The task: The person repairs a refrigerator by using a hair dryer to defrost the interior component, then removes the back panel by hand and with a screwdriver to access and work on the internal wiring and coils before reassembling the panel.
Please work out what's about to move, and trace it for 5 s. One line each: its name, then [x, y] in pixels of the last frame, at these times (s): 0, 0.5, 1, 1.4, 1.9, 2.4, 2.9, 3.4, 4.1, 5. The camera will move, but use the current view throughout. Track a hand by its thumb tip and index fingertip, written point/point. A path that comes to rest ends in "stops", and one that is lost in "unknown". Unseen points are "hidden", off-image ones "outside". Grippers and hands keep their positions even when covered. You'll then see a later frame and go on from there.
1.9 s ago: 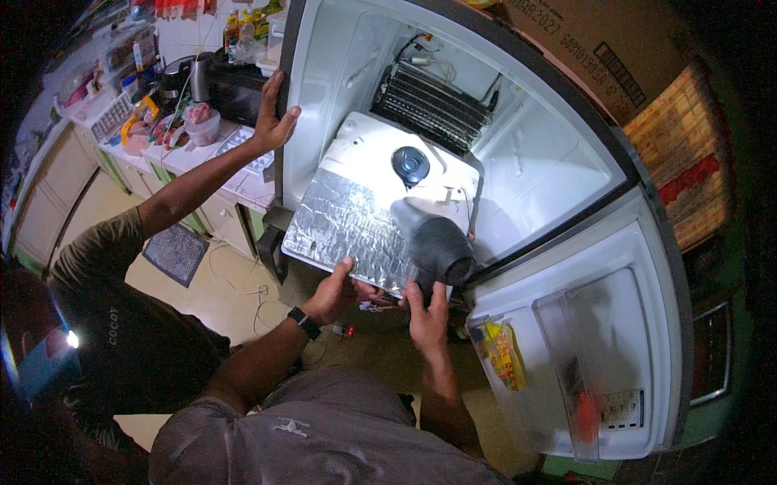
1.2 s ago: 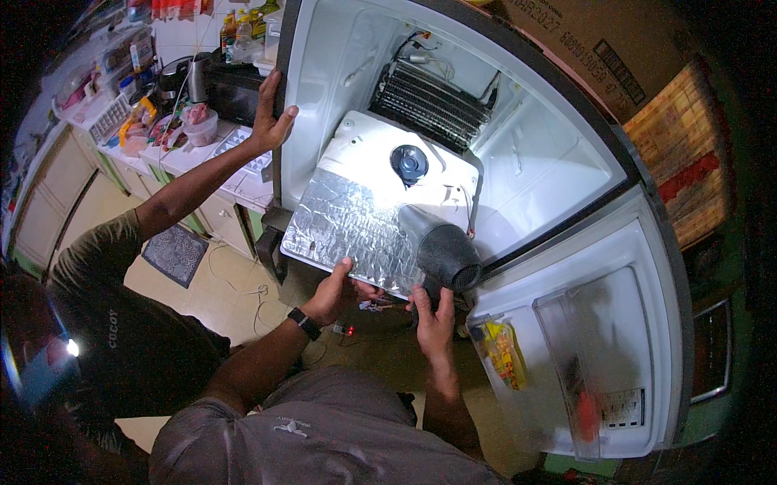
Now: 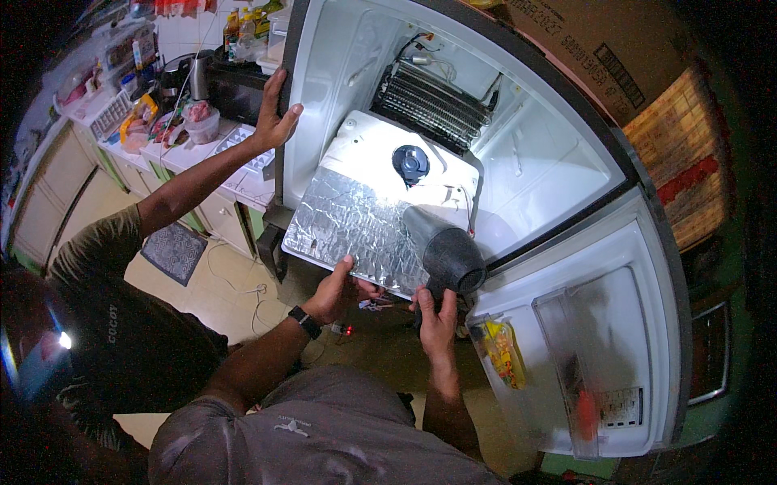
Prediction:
dark gray hair dryer: [449, 255] [452, 253] [461, 213] [452, 206] stops
right hand: [422, 293]/[427, 283] [426, 289]/[430, 286] [436, 248]/[438, 251] [427, 242]/[438, 232] [424, 243]/[441, 228] [423, 245]/[432, 236] [420, 245]/[432, 231] stops

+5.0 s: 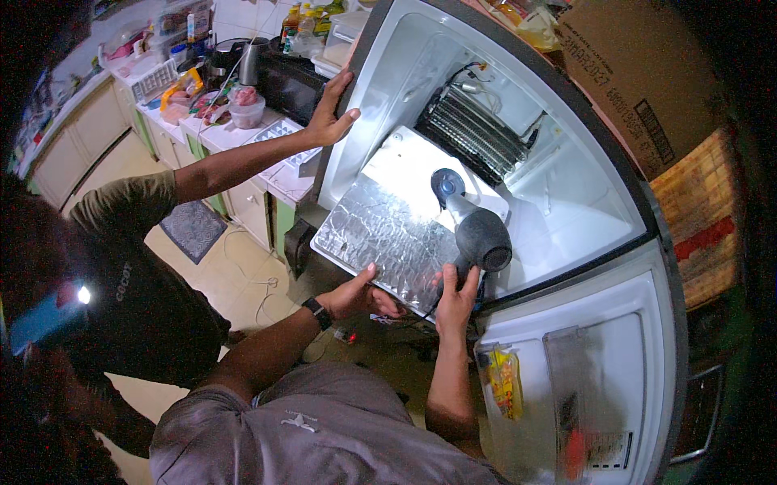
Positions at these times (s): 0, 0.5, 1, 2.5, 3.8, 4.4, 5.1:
left hand: [371, 263]/[393, 308] [371, 263]/[392, 308] [373, 264]/[394, 306] [372, 267]/[394, 310] [369, 264]/[391, 307] [360, 324]/[355, 320] [371, 285]/[384, 299]
right hand: [450, 266]/[464, 255] [449, 267]/[461, 256] [450, 268]/[465, 261] [448, 272]/[460, 261] [446, 271]/[450, 268] stops

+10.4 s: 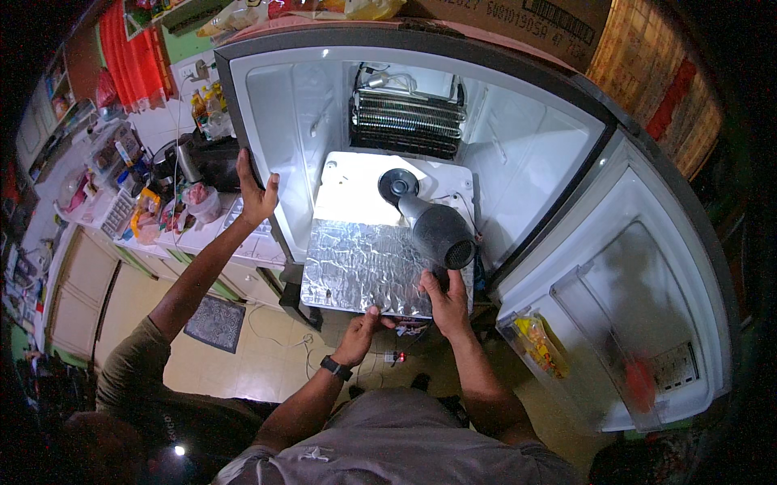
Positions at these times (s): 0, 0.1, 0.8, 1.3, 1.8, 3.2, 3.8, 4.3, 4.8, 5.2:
dark gray hair dryer: [441, 232] [441, 232] [443, 229] [444, 229] [444, 230] [444, 230] [442, 231] [445, 229] [453, 229] [432, 260]
right hand: [426, 275]/[433, 260] [426, 275]/[432, 261] [429, 272]/[433, 264] [429, 272]/[435, 260] [430, 272]/[436, 260] [430, 274]/[434, 263] [429, 273]/[433, 264] [429, 273]/[435, 263] [433, 272]/[436, 264] [423, 302]/[428, 289]

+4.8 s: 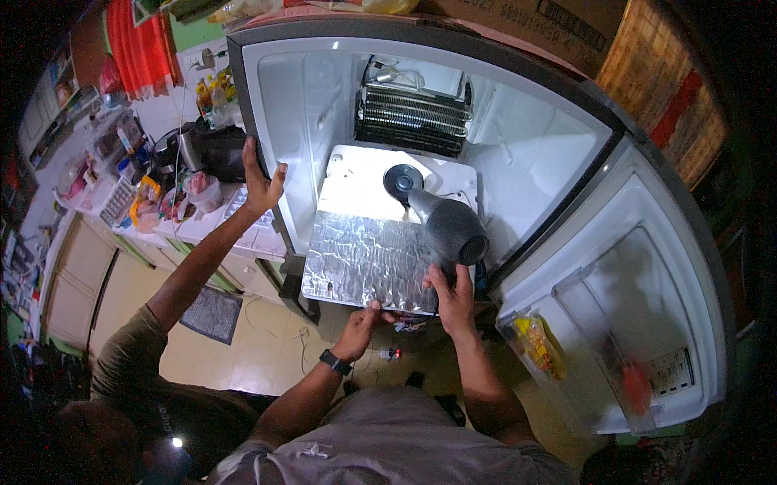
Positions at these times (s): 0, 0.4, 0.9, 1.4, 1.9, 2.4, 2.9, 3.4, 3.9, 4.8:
dark gray hair dryer: [453, 227] [431, 257] [450, 254] [450, 245] [453, 251] [449, 252] [447, 252] [436, 255] stops
right hand: [432, 269]/[435, 261] [421, 299]/[426, 286] [436, 294]/[441, 281] [432, 287]/[437, 273] [437, 291]/[440, 280] [436, 292]/[437, 285] [436, 290]/[438, 278] [431, 295]/[434, 283] [435, 295]/[437, 279] [434, 290]/[439, 279]

